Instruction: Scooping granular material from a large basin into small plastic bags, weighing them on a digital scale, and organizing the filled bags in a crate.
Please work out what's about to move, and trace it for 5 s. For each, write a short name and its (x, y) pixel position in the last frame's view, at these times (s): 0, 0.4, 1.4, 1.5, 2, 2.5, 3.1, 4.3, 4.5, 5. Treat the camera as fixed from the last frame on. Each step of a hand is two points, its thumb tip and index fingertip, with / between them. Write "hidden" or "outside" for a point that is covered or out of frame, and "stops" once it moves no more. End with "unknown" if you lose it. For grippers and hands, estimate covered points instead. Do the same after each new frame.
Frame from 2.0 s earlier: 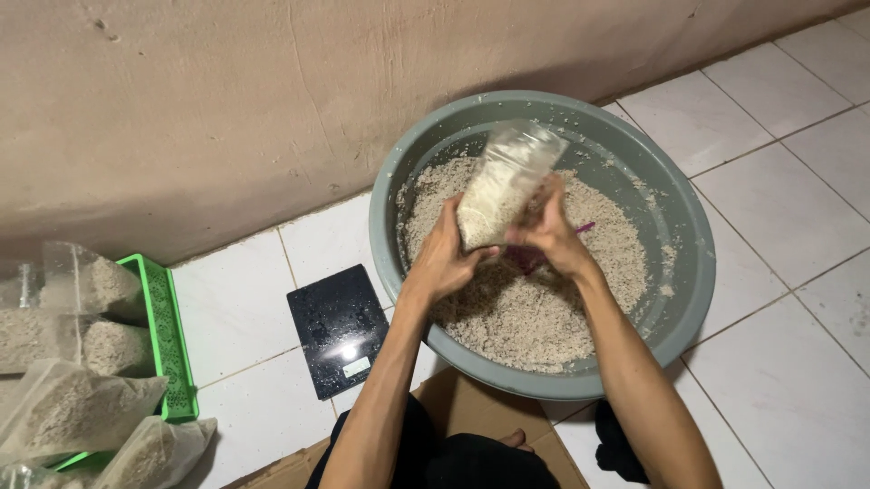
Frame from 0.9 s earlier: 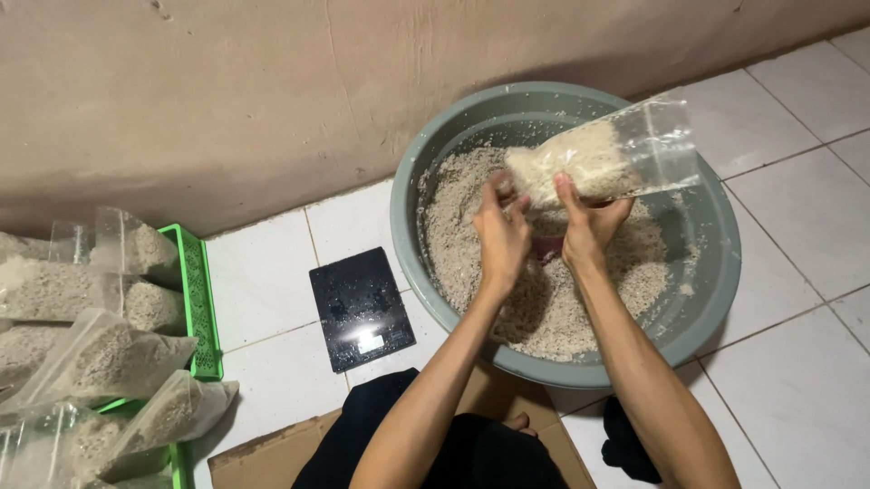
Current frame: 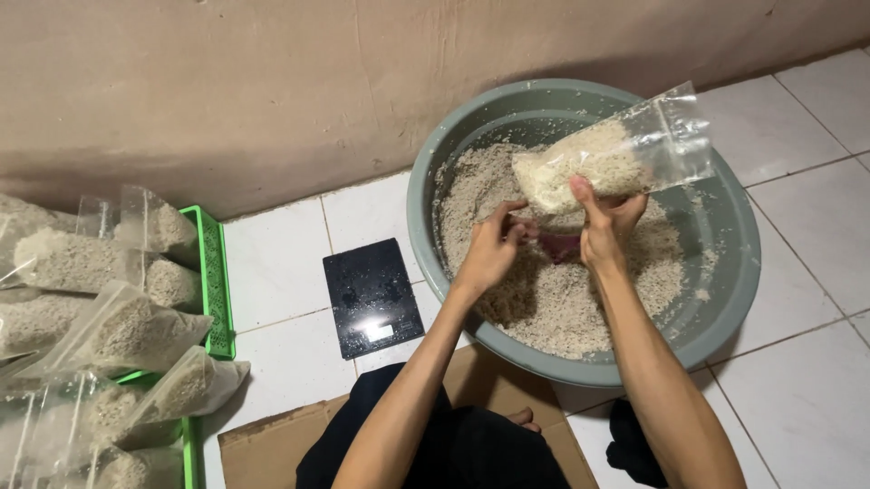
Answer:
clear plastic bag of grains: (601, 160) (586, 160) (353, 266) (357, 267) (361, 280) (367, 279) (376, 277) (371, 288) stops
left hand: (521, 226)/(531, 208) (415, 224)/(422, 218) (317, 304)/(314, 277) (320, 302)/(315, 276) (330, 322)/(308, 281) (318, 329)/(300, 298) (320, 323)/(301, 303) (323, 318)/(314, 296) stops
right hand: (576, 186)/(621, 182) (552, 197)/(604, 174) (346, 304)/(367, 270) (353, 300)/(367, 267) (372, 312)/(374, 269) (400, 297)/(394, 279) (414, 304)/(407, 294) (401, 302)/(391, 295) stops

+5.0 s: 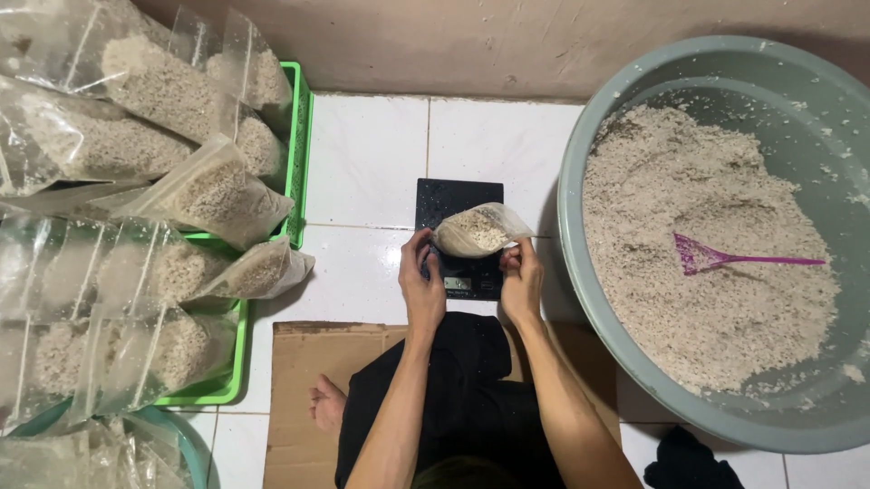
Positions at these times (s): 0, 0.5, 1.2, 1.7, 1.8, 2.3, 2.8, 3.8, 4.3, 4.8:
left hand: (432, 254)/(429, 229) (454, 262)/(406, 226) (482, 264)/(461, 217) (447, 228)/(452, 200) (449, 227)/(456, 206) (441, 233)/(446, 224) (451, 235)/(451, 221) (459, 230)/(466, 217) (473, 230)/(465, 228) (459, 228)/(467, 226)
right hand: (513, 262)/(500, 244) (495, 274)/(511, 221) (494, 270)/(506, 220) (505, 237)/(507, 227) (508, 232)/(505, 230) (508, 229)/(505, 235) (503, 228)/(500, 236) stops

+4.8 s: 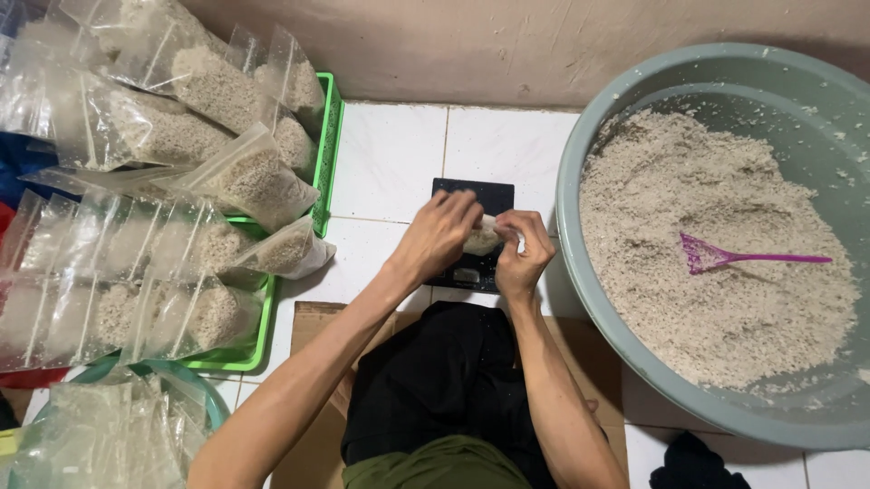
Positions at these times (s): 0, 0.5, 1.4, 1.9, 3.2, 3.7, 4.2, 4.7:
clear plastic bag of grains: (483, 236) (471, 229) (480, 233) (485, 229) (481, 234) (481, 236) (458, 231) (462, 230)
left hand: (463, 216)/(470, 214) (453, 217)/(459, 201) (468, 224)/(490, 190) (468, 220)/(501, 184) (468, 228)/(493, 188) (481, 230)/(511, 182) (394, 205)/(398, 171) (465, 264)/(461, 203)
right hand: (501, 216)/(495, 224) (507, 214)/(500, 223) (502, 216)/(491, 226) (505, 218)/(506, 219) (496, 216)/(491, 227) (493, 216)/(493, 225) (499, 231)/(512, 209) (521, 249)/(532, 214)

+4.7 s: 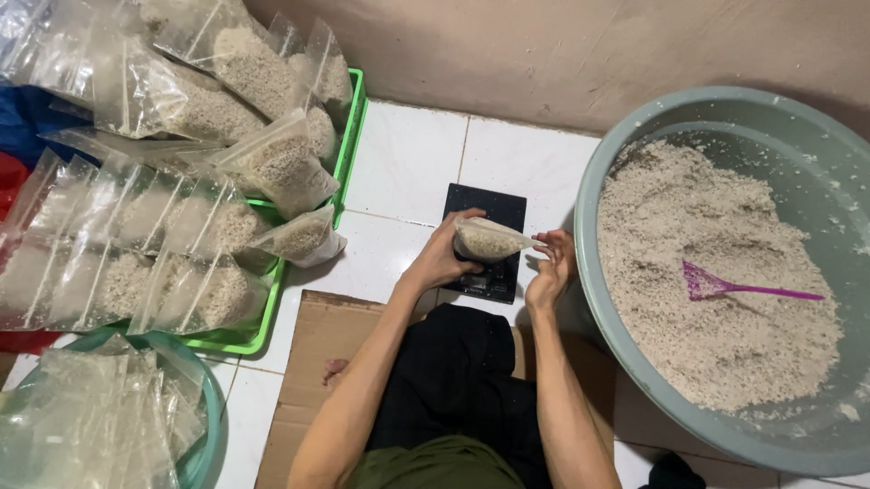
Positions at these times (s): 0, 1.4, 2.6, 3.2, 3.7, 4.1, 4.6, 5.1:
clear plastic bag of grains: (487, 240) (200, 3) (296, 45) stops
left hand: (482, 275)/(485, 216) (271, 8)/(193, 17) (336, 42)/(315, 25) (781, 216)/(776, 171) (868, 229)/(810, 181) (782, 155)/(775, 137) (806, 170)/(818, 166) (811, 184)/(819, 188)
right hand: (536, 267)/(550, 234) (500, 270)/(493, 254) (497, 264)/(498, 254) (754, 203)/(732, 177) (847, 253)/(811, 198) outside (694, 304)/(790, 263) (685, 303)/(771, 267)

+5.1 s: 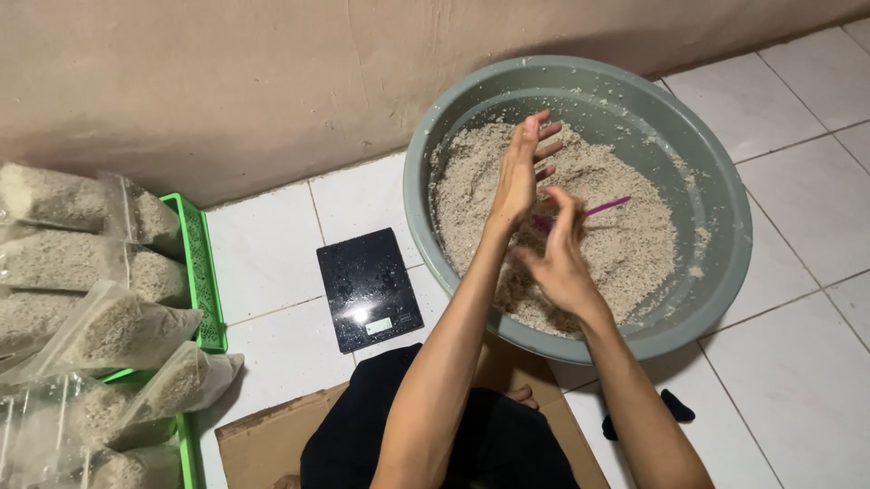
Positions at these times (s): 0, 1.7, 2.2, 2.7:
left hand: (528, 118)/(548, 113) (547, 234)/(542, 214) (518, 216)/(506, 192) (418, 202)/(408, 175)
right hand: (504, 250)/(543, 191) (544, 242)/(542, 201) (555, 268)/(539, 232) (436, 215)/(426, 169)

